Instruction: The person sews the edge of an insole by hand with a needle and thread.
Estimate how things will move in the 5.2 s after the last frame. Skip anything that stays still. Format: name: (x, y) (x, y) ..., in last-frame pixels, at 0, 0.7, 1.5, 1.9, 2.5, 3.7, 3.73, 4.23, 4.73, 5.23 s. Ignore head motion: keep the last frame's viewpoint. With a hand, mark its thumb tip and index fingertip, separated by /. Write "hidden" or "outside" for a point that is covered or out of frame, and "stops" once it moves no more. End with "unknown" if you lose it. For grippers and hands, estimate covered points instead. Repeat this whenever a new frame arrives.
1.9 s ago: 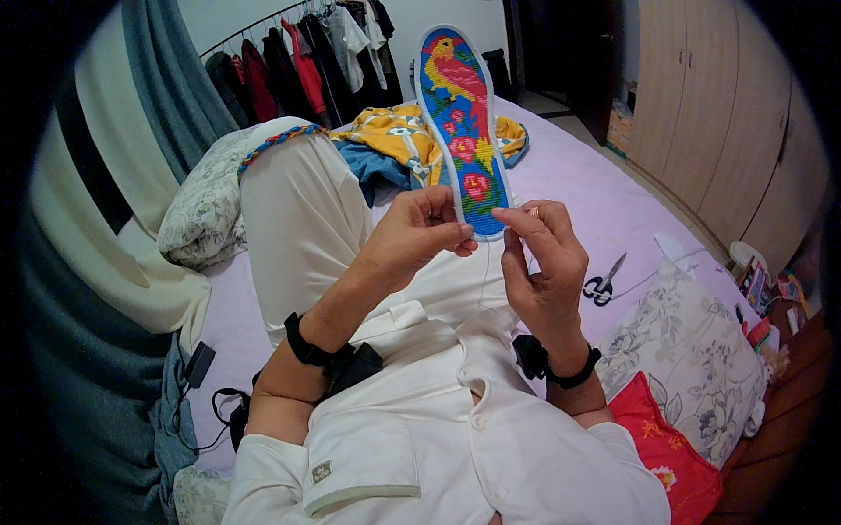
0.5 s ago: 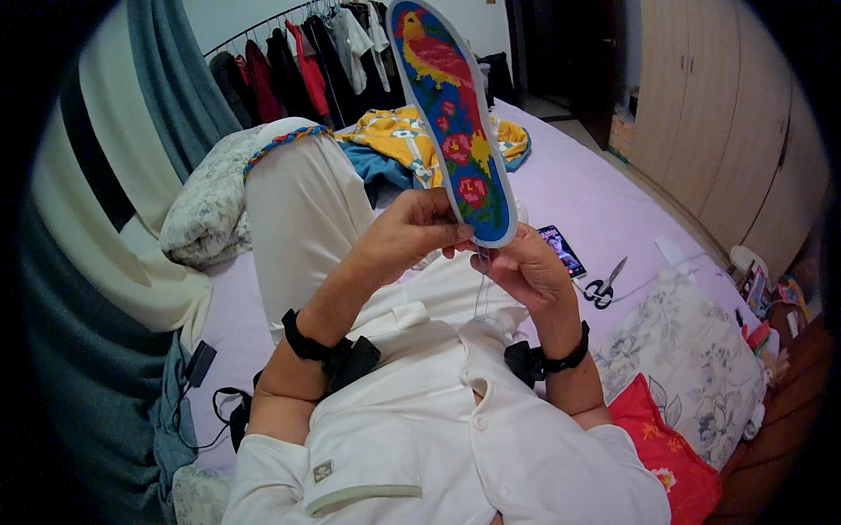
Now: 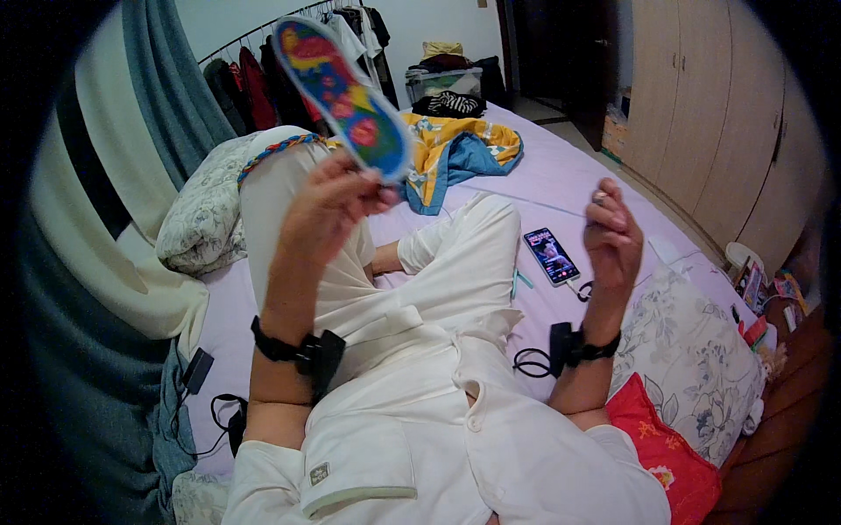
embroidered bird-and-flower insole: (344, 100) (413, 136) (431, 139) (435, 141) (441, 141) (373, 103) (392, 108) (466, 139) (471, 140) (474, 141)
sewing needle with blue thread: (598, 192) (515, 209) (474, 247) (474, 248) hidden (676, 221) (665, 214) (490, 228) (480, 230) (478, 232)
left hand: (372, 174)/(382, 161) (441, 220)/(449, 194) (454, 231)/(461, 209) (453, 234)/(462, 212) (460, 237)/(466, 215) (389, 190)/(394, 174) (403, 197)/(408, 179) (454, 233)/(461, 208) (459, 237)/(466, 213) (464, 237)/(468, 215)
right hand: (622, 198)/(612, 187) (529, 205)/(523, 201) (481, 242)/(465, 241) (479, 244)/(465, 245) (475, 238)/(465, 224) (690, 226)/(694, 219) (678, 217)/(681, 209) (512, 249)/(502, 223) (500, 251)/(493, 227) (500, 259)/(491, 230)

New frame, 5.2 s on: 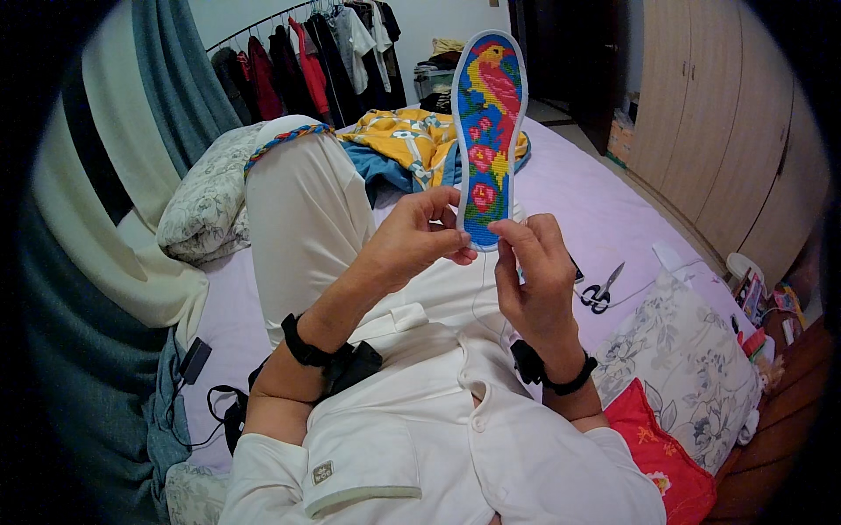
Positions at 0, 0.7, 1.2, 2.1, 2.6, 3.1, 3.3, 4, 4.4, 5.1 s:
embroidered bird-and-flower insole: (488, 139) (493, 125) (497, 123) (278, 95) (284, 91) (464, 138) stops
sewing needle with blue thread: (489, 231) (499, 250) (590, 246) (678, 244) (668, 249) hidden hidden hidden (485, 253) (488, 251)
left hand: (474, 235)/(478, 213) (471, 230)/(472, 218) (472, 236)/(475, 227) (305, 140)/(313, 127) (302, 146)/(313, 132) (464, 239)/(472, 204) (469, 238)/(473, 198) stops
right hand: (509, 259)/(503, 229) (501, 233)/(496, 229) (510, 211)/(494, 206) (682, 247)/(681, 246) (679, 245)/(677, 247) (498, 227)/(486, 223) (486, 239)/(475, 246) unknown

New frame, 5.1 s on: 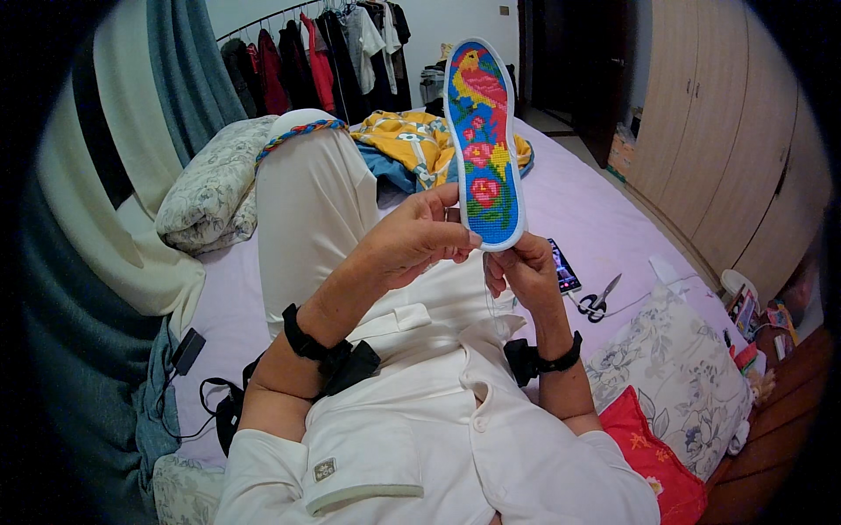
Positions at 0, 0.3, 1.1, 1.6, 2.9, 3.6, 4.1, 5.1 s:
embroidered bird-and-flower insole: (485, 143) (485, 141) (482, 133) (431, 141) (432, 162) (437, 162) (444, 163) (480, 136)
sewing needle with blue thread: (494, 255) (495, 254) (483, 253) (473, 253) (468, 268) (469, 266) (472, 268) (521, 216)
left hand: (480, 240)/(489, 204) (481, 240)/(490, 205) (484, 238)/(489, 200) (440, 230)/(457, 225) (429, 203)/(448, 251) (432, 216)/(451, 249) (437, 236)/(453, 250) (476, 228)/(482, 213)
right hand: (496, 246)/(486, 254) (496, 246)/(486, 254) (500, 244)/(487, 247) (495, 273)/(488, 249) (494, 305)/(494, 284) (494, 301)/(493, 283) (497, 300)/(498, 283) (523, 238)/(525, 218)

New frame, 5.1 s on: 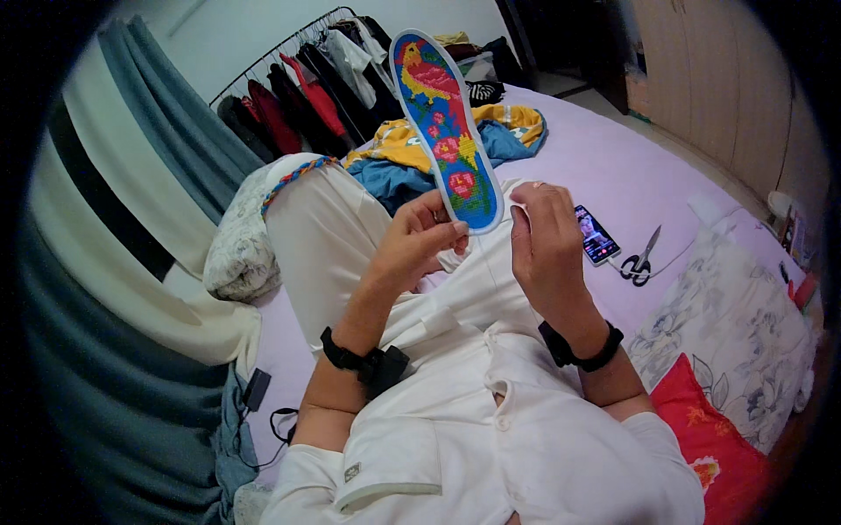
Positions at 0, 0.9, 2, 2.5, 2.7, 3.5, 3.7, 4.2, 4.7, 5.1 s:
embroidered bird-and-flower insole: (447, 133) (314, 110) (485, 140) (488, 139) (490, 139) (438, 130) (441, 132) (322, 120) (287, 127) (403, 128)
sewing needle with blue thread: (510, 202) (725, 205) (487, 220) (486, 223) (489, 229) (498, 247) (544, 197) (715, 184) (714, 209) (575, 173)
left hand: (468, 227)/(474, 208) (345, 182)/(352, 169) (475, 236)/(484, 217) (479, 236)/(485, 218) (482, 235)/(486, 221) (473, 230)/(481, 220) (465, 221)/(473, 209) (355, 178)/(363, 164) (322, 181)/(329, 168) (427, 222)/(432, 191)
right hand: (518, 224)/(514, 203) (743, 204)/(746, 196) (517, 241)/(499, 216) (512, 246)/(497, 220) (491, 253)/(478, 230) (509, 202)/(495, 200) (569, 172)/(563, 174) (725, 191)/(723, 183) (721, 210)/(720, 213) (584, 173)/(580, 166)

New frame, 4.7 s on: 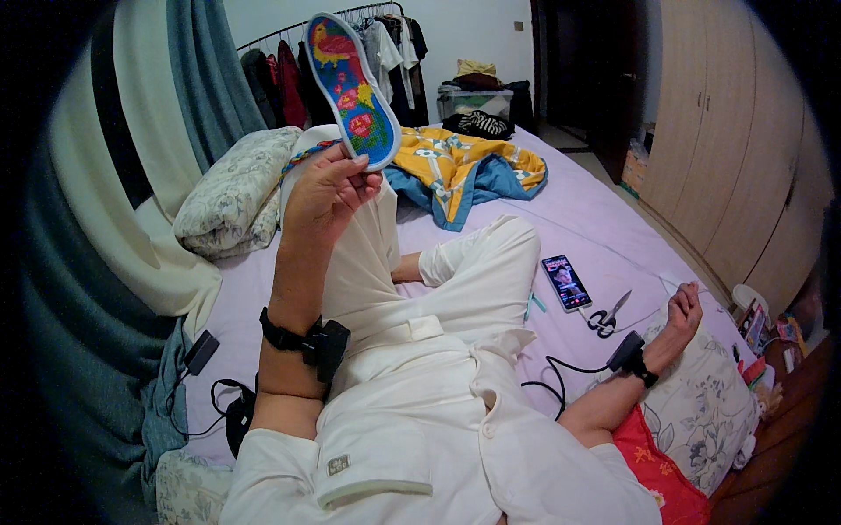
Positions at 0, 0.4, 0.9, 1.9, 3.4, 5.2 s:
embroidered bird-and-flower insole: (352, 93) (467, 139) (499, 158) (501, 165) (511, 161) (508, 164)
sewing needle with blue thread: (687, 286) (582, 225) hidden hidden (551, 236) (500, 257)
left hand: (366, 158)/(374, 148) (462, 229)/(469, 203) (485, 250)/(491, 223) (488, 252)/(495, 228) (482, 242)/(490, 221) (487, 250)/(489, 242)
right hand: (694, 288)/(692, 291) (590, 227)/(587, 221) (503, 261)/(489, 261) (513, 249)/(510, 234) (570, 259)/(568, 233) (538, 247)/(538, 241)

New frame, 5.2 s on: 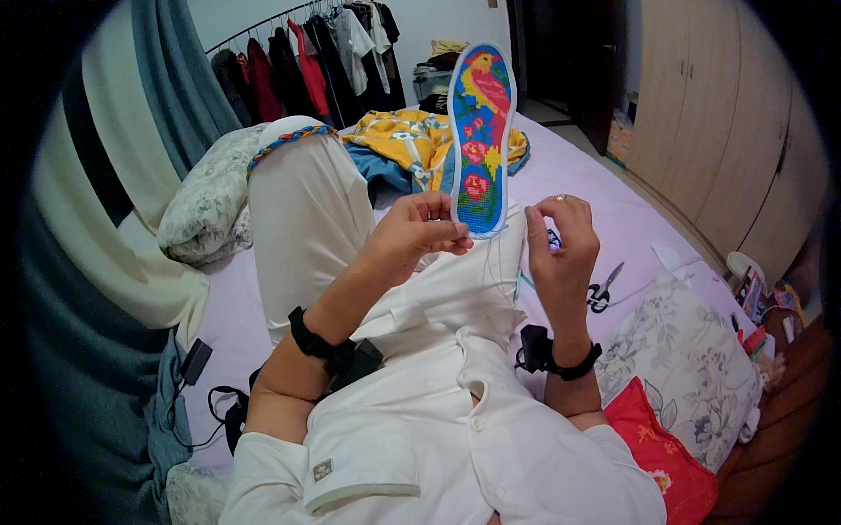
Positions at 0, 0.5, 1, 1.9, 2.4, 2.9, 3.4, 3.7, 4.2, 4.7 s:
embroidered bird-and-flower insole: (481, 139) (488, 122) (434, 107) (435, 126) (448, 133) (460, 139) (467, 140) (455, 127) (455, 132) (384, 95)
sewing needle with blue thread: (480, 238) (486, 257) (569, 197) (525, 209) hidden hidden hidden (509, 215) (531, 223) (706, 247)
left hand: (466, 231)/(467, 223) (469, 234)/(471, 224) (445, 201)/(454, 189) (455, 221)/(458, 196) (462, 229)/(463, 200) (466, 239)/(471, 207) (470, 244)/(474, 215) (463, 233)/(467, 209) (446, 218)/(452, 203) (394, 175)/(399, 161)
right hand: (519, 225)/(519, 219) (495, 232)/(476, 230) (595, 199)/(591, 191) (539, 207)/(531, 201) (483, 243)/(469, 243) (484, 243)/(471, 244) (484, 242)/(472, 238) (507, 231)/(509, 214) (541, 222)/(538, 213) (716, 250)/(716, 242)

